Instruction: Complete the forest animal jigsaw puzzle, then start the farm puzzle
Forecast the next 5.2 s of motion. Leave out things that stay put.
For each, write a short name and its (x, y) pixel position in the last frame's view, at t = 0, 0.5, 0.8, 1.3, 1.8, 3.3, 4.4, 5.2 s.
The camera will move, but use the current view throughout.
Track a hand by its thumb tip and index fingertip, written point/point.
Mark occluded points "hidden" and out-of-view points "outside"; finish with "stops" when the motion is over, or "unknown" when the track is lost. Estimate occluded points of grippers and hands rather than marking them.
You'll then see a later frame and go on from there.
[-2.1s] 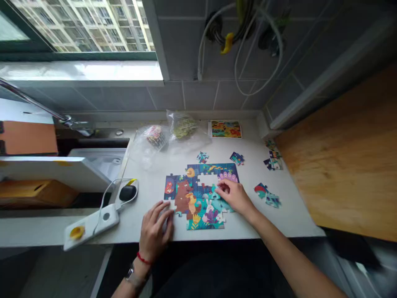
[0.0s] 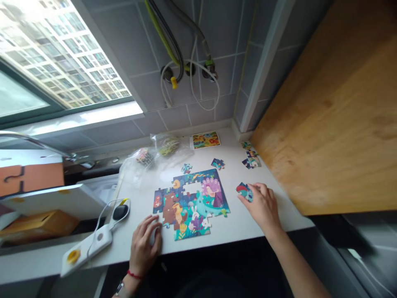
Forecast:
red and teal jigsaw piece: (243, 190) (231, 186) (173, 215) (159, 220) (155, 220) (157, 223) stops
light blue leaf-patterned corner jigsaw piece: (249, 197) (249, 197) (249, 197) (249, 197) (249, 197) (249, 197) (263, 193) (210, 182)
left hand: (157, 230)/(161, 226) (154, 231)/(159, 227) (149, 232)/(153, 225) (153, 227)/(151, 216) (154, 226)/(148, 212) (138, 224)/(142, 218) (148, 221)/(148, 217) (151, 223)/(154, 214)
right hand: (240, 193)/(246, 186) (226, 184)/(227, 185) (173, 211)/(174, 207) (170, 208)/(166, 207) (161, 223)/(157, 216) (160, 228)/(154, 229) (259, 193)/(259, 188) (207, 181)/(205, 173)

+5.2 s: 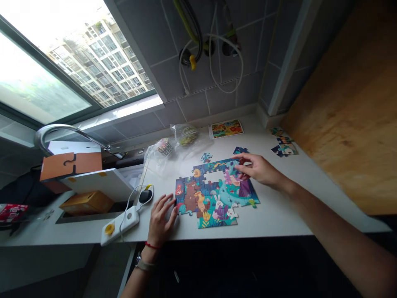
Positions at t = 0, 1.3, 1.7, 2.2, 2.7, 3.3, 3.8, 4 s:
light blue leaf-patterned corner jigsaw piece: (234, 168) (209, 176) (212, 181) (212, 178) (225, 170) (227, 172) (218, 189) (193, 214)
left hand: (174, 207)/(177, 200) (172, 205)/(175, 200) (172, 205)/(174, 200) (172, 205)/(174, 200) (171, 206)/(174, 201) (230, 179)/(225, 170) (223, 193)/(223, 182) (188, 223)/(193, 211)
right hand: (231, 166)/(229, 159) (214, 175)/(208, 170) (214, 171)/(212, 168) (214, 176)/(210, 171) (238, 142)/(231, 158) (236, 142)/(233, 153) (234, 144)/(233, 154) (232, 145)/(231, 156)

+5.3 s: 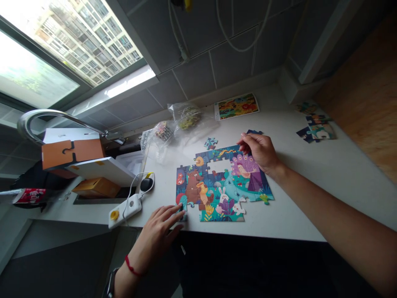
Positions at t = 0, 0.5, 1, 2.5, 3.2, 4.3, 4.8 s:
yellow and green jigsaw piece: (306, 107) (306, 107) (306, 107) (310, 104) (221, 172) (186, 213) (184, 214)
left hand: (179, 222)/(185, 213) (172, 170)/(176, 173) (183, 148)/(189, 153) (188, 150)/(192, 157) stops
right hand: (239, 133)/(238, 144) (237, 135)/(236, 146) (235, 136)/(237, 145) (296, 113)/(302, 106) (219, 166)/(222, 164) (193, 221)/(185, 216) (192, 221)/(184, 214)

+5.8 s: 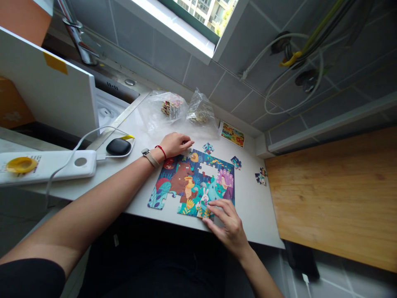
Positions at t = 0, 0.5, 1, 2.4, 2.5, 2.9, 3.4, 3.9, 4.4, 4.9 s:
yellow and green jigsaw piece: (204, 209) (219, 213) (223, 209) (235, 189) (239, 185) (248, 173) stops
left hand: (193, 142)/(188, 148) (193, 142)/(186, 149) (193, 142)/(187, 149) (193, 142)/(189, 148) (193, 142)/(189, 147) (193, 138)/(189, 144) (193, 138)/(188, 144) (190, 132)/(185, 138) stops
right hand: (208, 216)/(207, 208) (224, 220)/(221, 212) (226, 212)/(224, 203) (237, 193)/(237, 190) (240, 189)/(240, 187) (250, 174)/(248, 173) (240, 163)/(241, 157) (241, 166)/(237, 165) (242, 170)/(239, 171) (241, 171)/(238, 159)

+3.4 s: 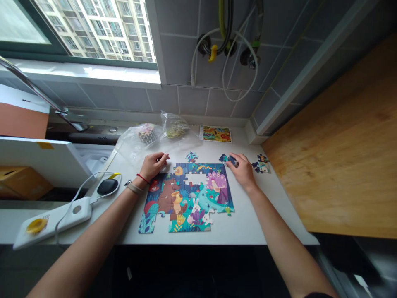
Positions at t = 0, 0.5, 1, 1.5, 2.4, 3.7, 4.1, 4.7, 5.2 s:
dark teal and purple jigsaw piece: (231, 161) (218, 166) (218, 166) (220, 164) (211, 169) (200, 178) (200, 180) stops
left hand: (169, 155)/(169, 161) (164, 151)/(165, 157) (164, 151)/(165, 157) (167, 151)/(166, 158) (210, 177)/(208, 167) (198, 181)/(201, 176) (196, 184)/(201, 182) stops
right hand: (227, 159)/(227, 153) (221, 164)/(221, 164) (220, 168)/(224, 169) (220, 170)/(220, 158) (220, 169)/(221, 172) (226, 159)/(220, 169) (224, 160)/(220, 169) (217, 166)/(215, 173) (210, 179)/(208, 184)

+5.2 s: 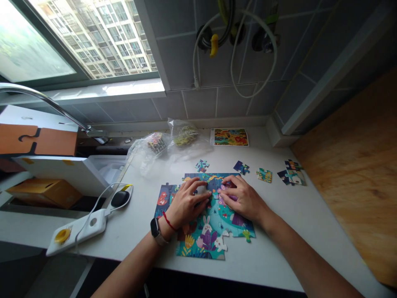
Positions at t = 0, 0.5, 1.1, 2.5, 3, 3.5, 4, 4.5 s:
yellow and green jigsaw piece: (264, 175) (264, 175) (264, 175) (251, 167) (245, 171) (244, 172) (248, 170) (248, 169)
left hand: (206, 199)/(213, 195) (208, 201)/(212, 195) (198, 194)/(203, 196) (195, 186)/(198, 188) (201, 189)/(197, 190) (202, 191)/(197, 188) (198, 188)/(197, 191) (202, 185)/(200, 191)
right hand: (221, 193)/(220, 198) (218, 195)/(217, 196) (227, 179)/(230, 188) (236, 170)/(243, 166) (239, 172)/(237, 170) (232, 172)/(240, 168) (241, 169)/(241, 163) (242, 171)/(240, 162)

